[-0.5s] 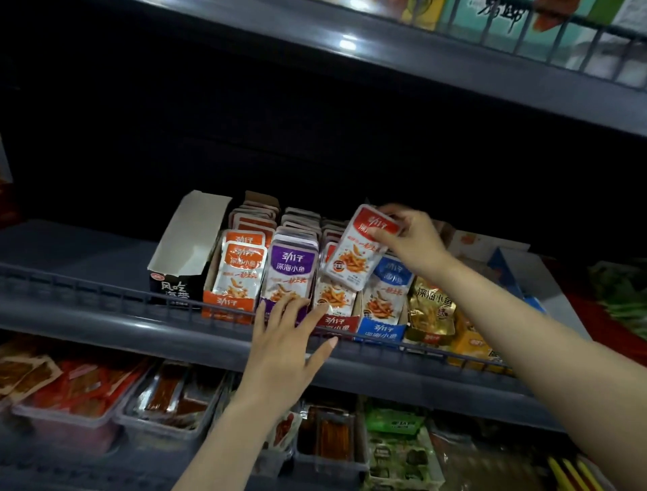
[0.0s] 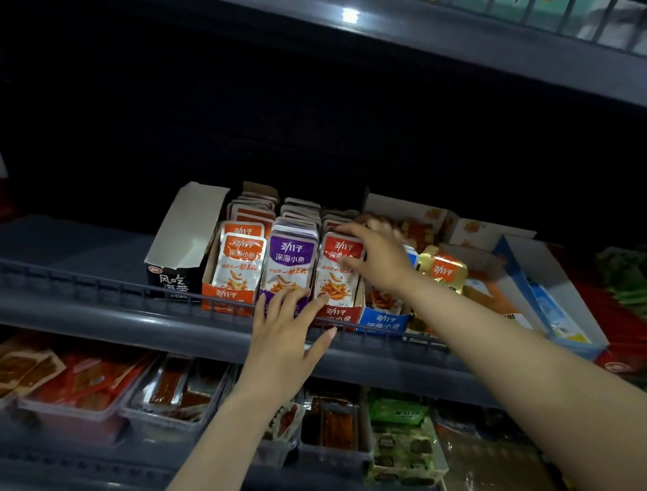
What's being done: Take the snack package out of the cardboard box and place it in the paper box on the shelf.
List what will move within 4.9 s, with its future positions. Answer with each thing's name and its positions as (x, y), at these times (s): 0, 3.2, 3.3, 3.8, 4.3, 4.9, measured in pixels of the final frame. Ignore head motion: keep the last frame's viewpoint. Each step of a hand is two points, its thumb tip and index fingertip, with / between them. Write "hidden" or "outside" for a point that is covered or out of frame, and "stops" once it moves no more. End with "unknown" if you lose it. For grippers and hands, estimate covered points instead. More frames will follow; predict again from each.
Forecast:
pair of orange and white snack packets: hidden hidden hidden outside (363, 473) outside

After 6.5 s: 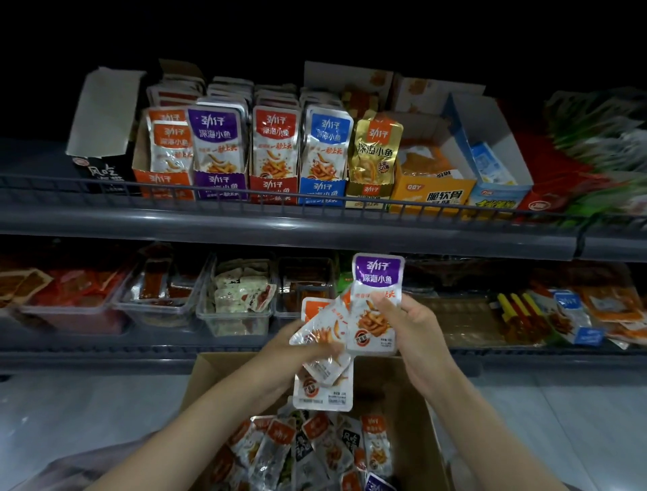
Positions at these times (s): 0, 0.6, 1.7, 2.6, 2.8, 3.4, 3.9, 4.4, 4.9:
purple and white snack packet: (374, 304) (323, 270) (220, 146) stops
pair of orange and white snack packets: (323, 351) (249, 313) (146, 192) (119, 55) (147, 101) (167, 146) stops
left hand: (342, 351)/(338, 329) (247, 305)/(250, 293) (142, 183)/(137, 174) (83, 132)/(73, 101) (106, 155)/(128, 130) (132, 169)/(157, 166) (134, 172)/(159, 165) (134, 170)/(158, 165) (131, 180)/(140, 160)
right hand: (373, 297)/(365, 296) (314, 264)/(317, 251) (224, 143)/(216, 108) (125, 45)/(134, 14) (146, 97)/(151, 65) (163, 140)/(158, 107) (167, 157)/(157, 106) (155, 136)/(144, 81) (161, 115)/(148, 71)

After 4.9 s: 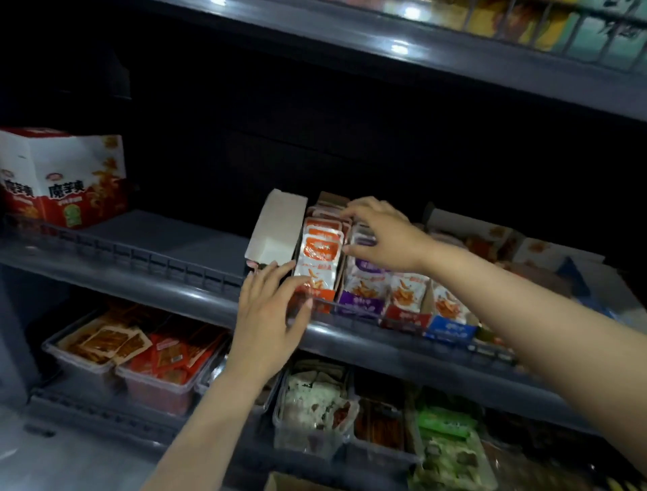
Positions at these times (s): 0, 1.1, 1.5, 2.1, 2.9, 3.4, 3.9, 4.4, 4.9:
left hand: (310, 298)/(310, 277) outside outside/(279, 485) outside/(295, 459) outside/(288, 459) outside outside outside/(473, 476) (464, 480)/(464, 485)
right hand: (341, 246)/(336, 211) outside outside outside outside outside outside outside outside/(494, 487)

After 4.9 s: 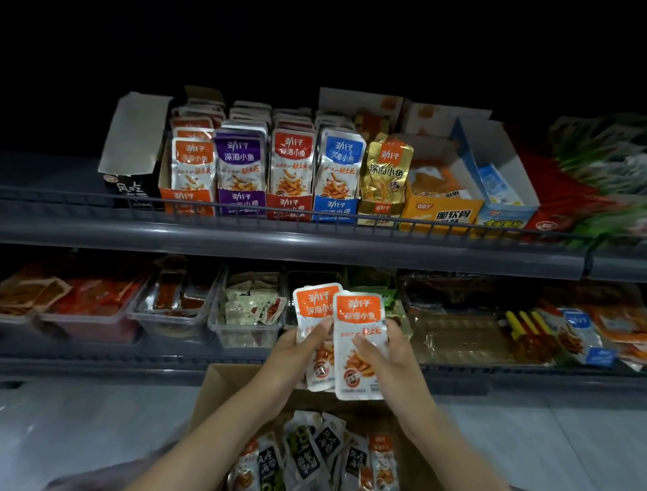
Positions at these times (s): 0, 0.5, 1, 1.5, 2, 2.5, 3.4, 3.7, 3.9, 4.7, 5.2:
stack of three orange and white snack packets: (344, 341) (336, 345) (309, 312) (194, 214) (193, 114) (196, 132) (200, 167) (200, 167) (188, 162) stops
left hand: (332, 322)/(340, 328) (329, 322)/(341, 315) (305, 304)/(295, 256) (163, 195)/(158, 145) (142, 186)/(148, 156) (153, 198)/(169, 180) (163, 205)/(170, 182) (165, 206)/(170, 179) (171, 217)/(169, 180) (285, 438)/(276, 413) (289, 447)/(282, 422)
right hand: (353, 335)/(356, 322) (340, 334)/(337, 313) (311, 293)/(333, 255) (185, 203)/(176, 139) (185, 105)/(188, 52) (187, 125)/(179, 77) (187, 165)/(189, 120) (186, 162)/(199, 122) (166, 122)/(176, 90) (348, 461)/(350, 436) outside/(350, 481)

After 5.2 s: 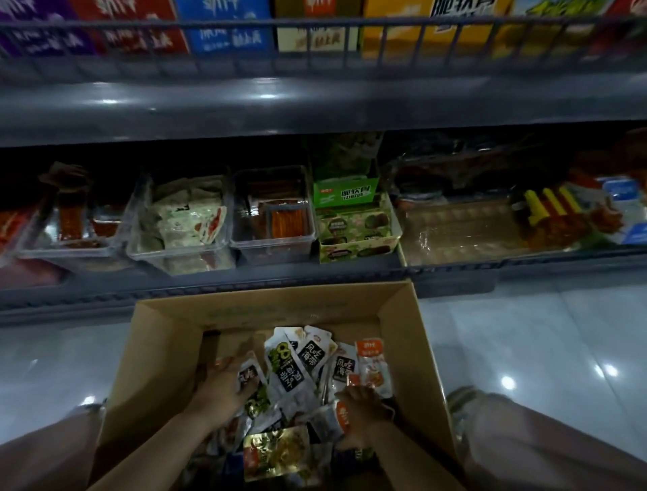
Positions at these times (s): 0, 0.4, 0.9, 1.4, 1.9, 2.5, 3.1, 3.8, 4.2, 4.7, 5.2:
pair of purple and white snack packets: hidden hidden (297, 373) (281, 333) (197, 292) (232, 273) (262, 319) (291, 289) (263, 310) (255, 306) (75, 231)
single orange and white snack packet: hidden hidden (323, 346) (320, 307) (230, 218) (174, 199) (180, 275) (179, 269) (186, 281) (199, 282) (5, 167)
gold snack packet: hidden hidden (349, 424) (324, 431) outside outside hidden hidden hidden hidden hidden
left hand: (259, 374)/(252, 347) (264, 388)/(259, 367) (286, 388)/(270, 369) (271, 364)/(273, 346) (185, 260)/(196, 259) (117, 222)/(207, 231) (262, 335)/(266, 290) (191, 250)/(211, 247) (183, 211)/(246, 251) (218, 248)/(250, 250) (96, 200)/(90, 149)
right hand: (341, 440)/(337, 389) (345, 446)/(341, 423) (318, 388)/(319, 380) (306, 359)/(303, 352) (235, 331)/(263, 271) (271, 283)/(288, 219) (243, 295)/(282, 246) (260, 255)/(266, 249) (250, 276)/(249, 269) (246, 254)/(249, 235) (104, 163)/(129, 85)

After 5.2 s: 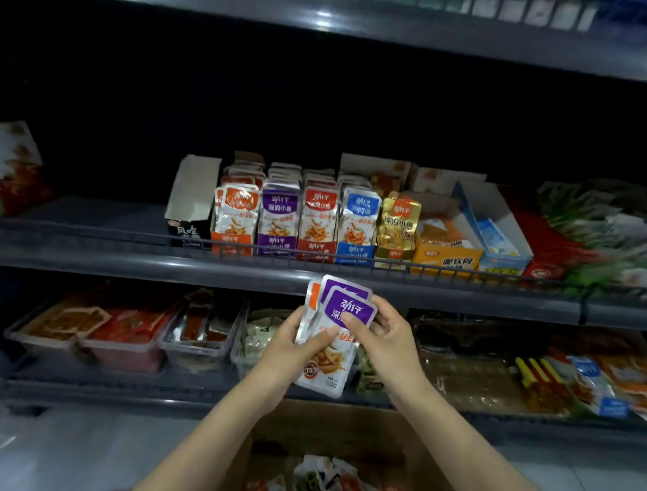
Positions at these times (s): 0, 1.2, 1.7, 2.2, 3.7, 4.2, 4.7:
pair of purple and white snack packets: (335, 337) (289, 201) (277, 214) (275, 217) (277, 211) (277, 211) hidden
single orange and white snack packet: (310, 312) (230, 238) (225, 237) (226, 238) (234, 212) (234, 212) hidden
left hand: (338, 327)/(332, 309) (227, 220)/(231, 222) (223, 219)/(227, 222) (221, 220)/(228, 221) (220, 242)/(225, 227) (291, 408)/(289, 384) (298, 463)/(291, 448)
right hand: (342, 316)/(352, 292) (288, 202)/(296, 174) (274, 211)/(263, 178) (277, 211)/(273, 184) (245, 172)/(241, 165) (344, 409)/(339, 409) outside

